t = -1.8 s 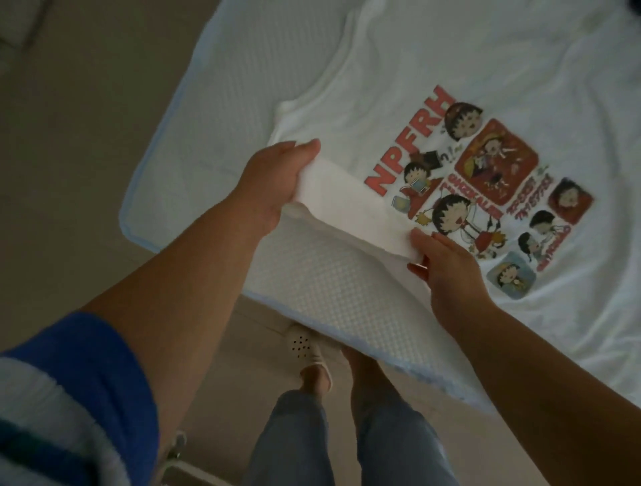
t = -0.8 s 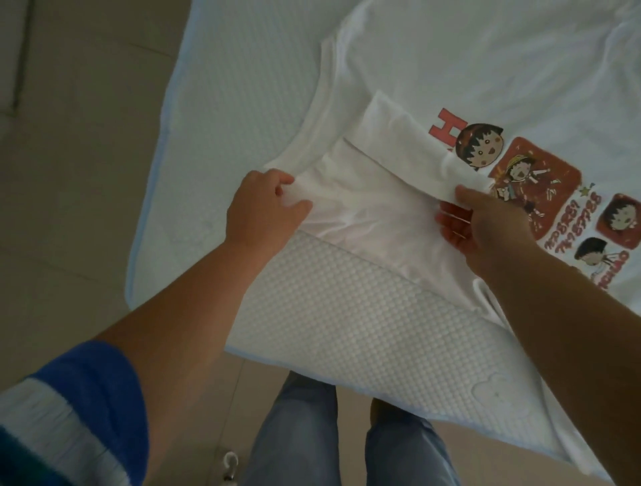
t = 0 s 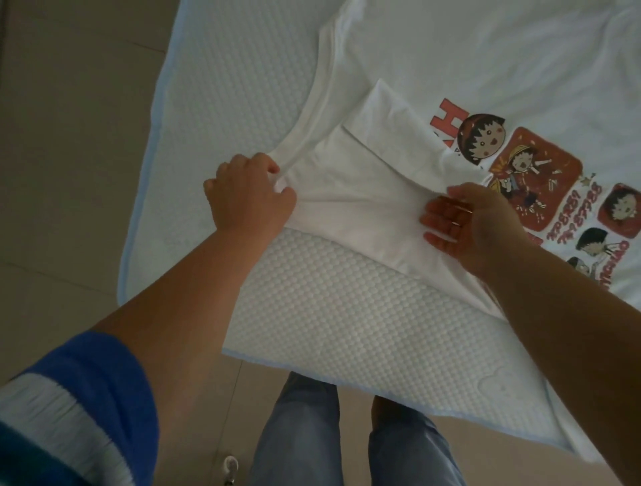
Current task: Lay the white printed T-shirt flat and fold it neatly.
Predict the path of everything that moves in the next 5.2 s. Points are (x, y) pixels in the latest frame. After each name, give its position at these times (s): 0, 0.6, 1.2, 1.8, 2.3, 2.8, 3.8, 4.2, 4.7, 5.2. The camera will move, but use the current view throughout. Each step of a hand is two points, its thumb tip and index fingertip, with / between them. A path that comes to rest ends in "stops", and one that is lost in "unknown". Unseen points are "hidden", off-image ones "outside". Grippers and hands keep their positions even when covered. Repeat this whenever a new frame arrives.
white printed T-shirt: (551, 205) (560, 201) (571, 202) (583, 210) (573, 218) (578, 224) outside outside (616, 241) (614, 239)
left hand: (287, 183)/(271, 167) (389, 106)/(353, 119) (330, 205)/(315, 201) (358, 171)/(346, 151) (515, 295)/(522, 276) (520, 312)/(523, 288) outside outside outside (543, 257)/(540, 240)
right hand: (441, 190)/(439, 193) (456, 172)/(460, 176) (436, 256)/(434, 254) (473, 228)/(476, 233) (536, 407)/(572, 397) (589, 419)/(585, 406) outside outside outside outside

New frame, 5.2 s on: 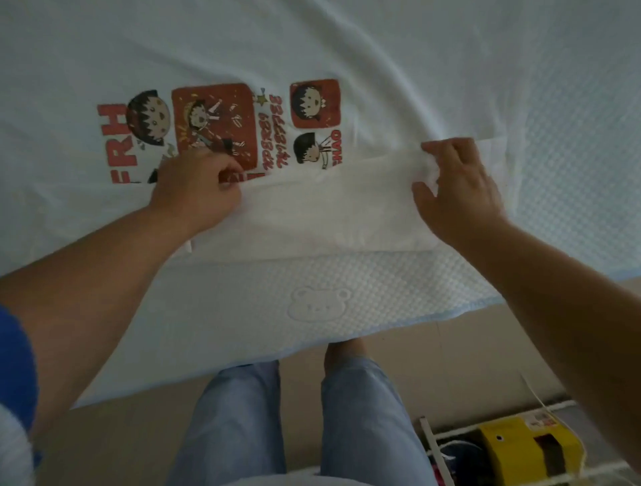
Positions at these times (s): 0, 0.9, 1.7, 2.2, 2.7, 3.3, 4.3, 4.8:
white printed T-shirt: (265, 135) (244, 130) (211, 141) (175, 157) (139, 173) (172, 157) (173, 151) (176, 130)
left hand: (234, 185)/(235, 169) (211, 202)/(201, 170) (81, 241)/(59, 238) (45, 271)/(40, 274) outside (16, 192)/(18, 196) (88, 219)/(46, 181) (81, 162)/(43, 111)
right hand: (415, 177)/(425, 137) (295, 198)/(300, 154) (154, 219)/(184, 218) (204, 256)/(208, 237) (164, 247)/(168, 243) (154, 189)/(153, 198) (124, 239)/(127, 180) (175, 117)/(196, 74)

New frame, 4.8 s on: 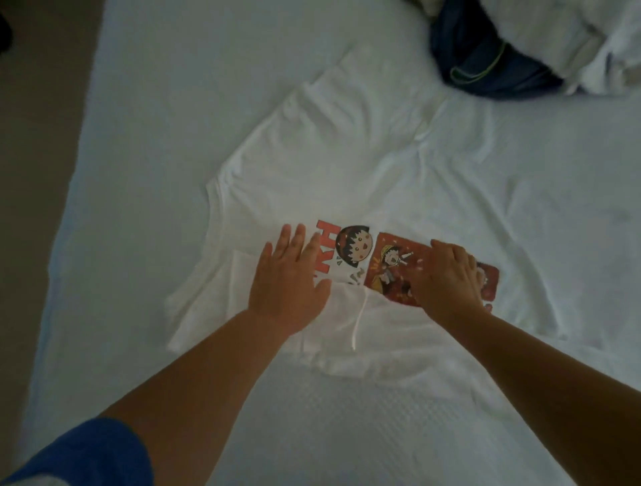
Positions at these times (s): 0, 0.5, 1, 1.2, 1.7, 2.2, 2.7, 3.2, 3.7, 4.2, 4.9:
white printed T-shirt: (421, 276) (429, 271) (429, 273) (432, 272) (423, 289) (419, 292) (421, 291) (423, 293) (415, 290) (410, 281) (416, 295)
left hand: (330, 269)/(317, 222) (351, 250)/(339, 214) (345, 250)/(337, 213) (286, 199)/(291, 205) (334, 161)/(324, 192) (263, 253)/(262, 259) (277, 256)/(271, 264) (264, 228)/(238, 223) (234, 161)/(237, 170) (239, 208)/(209, 189) (266, 309)/(266, 316)
right hand: (409, 260)/(429, 236) (414, 134)/(430, 141) (383, 172)/(387, 175) (368, 279)/(362, 265) (329, 246)/(348, 231) (313, 320)/(291, 311) (365, 269)/(370, 271) (362, 292)/(366, 292) (361, 214)/(369, 195) (366, 250)/(378, 224) (370, 313)/(371, 316)

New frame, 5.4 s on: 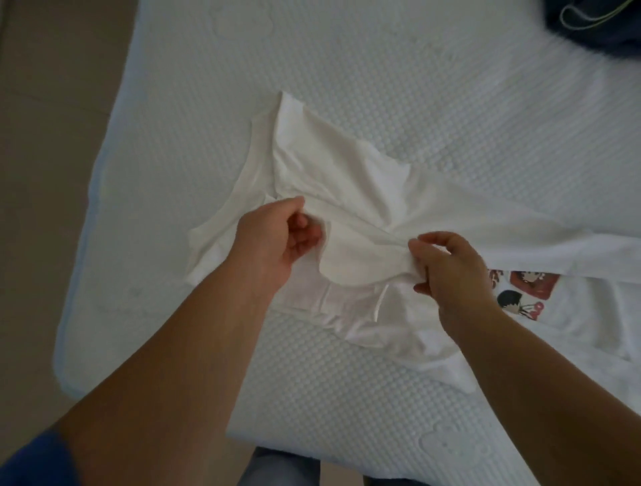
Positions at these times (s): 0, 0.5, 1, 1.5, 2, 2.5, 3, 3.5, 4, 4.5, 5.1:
white printed T-shirt: (471, 281) (469, 274) (470, 270) (477, 274) (470, 279) (470, 282) (484, 295) (475, 295) (476, 292) (469, 290) (485, 296)
left hand: (303, 202)/(300, 209) (317, 178)/(294, 154) (321, 131)/(315, 153) (318, 204)/(304, 169) (475, 275)/(479, 258) (452, 262)/(456, 254) (448, 270)/(449, 272) (463, 272)/(461, 271) (541, 274)/(543, 242) (536, 285)/(537, 229) (378, 226)/(371, 198)
right hand: (411, 239)/(416, 239) (408, 199)/(423, 197) (440, 208)/(435, 209) (427, 214)/(440, 205) (591, 303)/(592, 303) outside outside outside outside outside (513, 279)/(539, 253)

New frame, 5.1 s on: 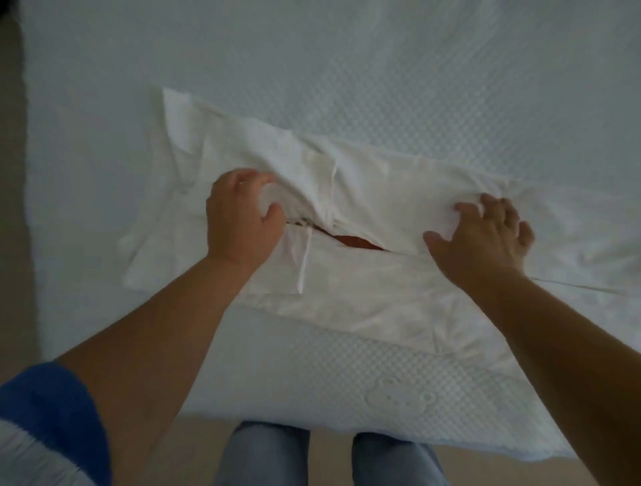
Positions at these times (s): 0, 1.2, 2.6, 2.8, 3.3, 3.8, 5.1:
white printed T-shirt: (391, 251) (356, 248) (346, 243) (344, 245) (338, 246) (352, 244) (358, 253)
left hand: (267, 202)/(259, 175) (199, 181)/(190, 184) (176, 153)/(160, 144) (174, 164)/(159, 163) (197, 175)/(185, 190) (240, 221)/(230, 176) (294, 335)/(304, 306)
right hand: (420, 228)/(451, 195) (284, 181)/(302, 184) (216, 163)/(232, 126) (215, 150)/(225, 140) (251, 131)/(268, 95) (307, 247)/(312, 203) (441, 371)/(454, 356)

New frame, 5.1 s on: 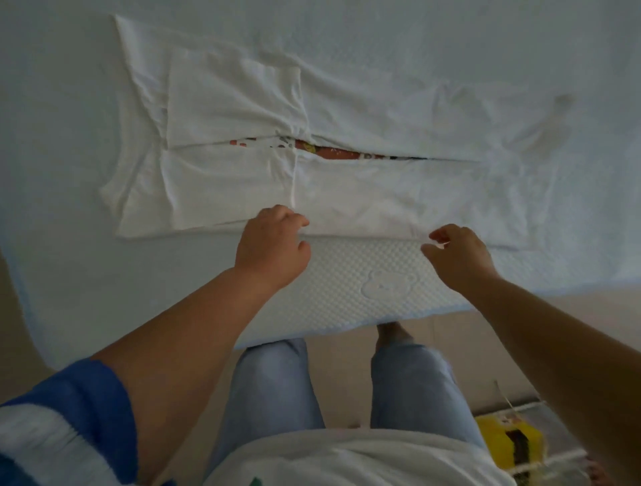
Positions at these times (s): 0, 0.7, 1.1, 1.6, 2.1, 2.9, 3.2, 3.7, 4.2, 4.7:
white printed T-shirt: (340, 155) (385, 161) (422, 160) (431, 166) (417, 164) (389, 164) (377, 164) (373, 161) (369, 157) (386, 152)
left hand: (299, 238)/(301, 216) (477, 186)/(473, 162) (525, 183)/(521, 182) (565, 192)/(552, 185) (512, 190)/(512, 162) (369, 173)/(360, 162) (343, 167)/(339, 161) (355, 164)/(349, 144) (421, 199)/(424, 161) (423, 148)/(421, 151)
right hand: (420, 242)/(426, 232) (525, 218)/(534, 210) (529, 233)/(535, 242) (537, 256)/(535, 266) (550, 175)/(558, 180) (550, 189)/(564, 167) (541, 193)/(548, 183) (554, 190)/(551, 186) (550, 167)/(552, 172) (539, 130)/(544, 129)

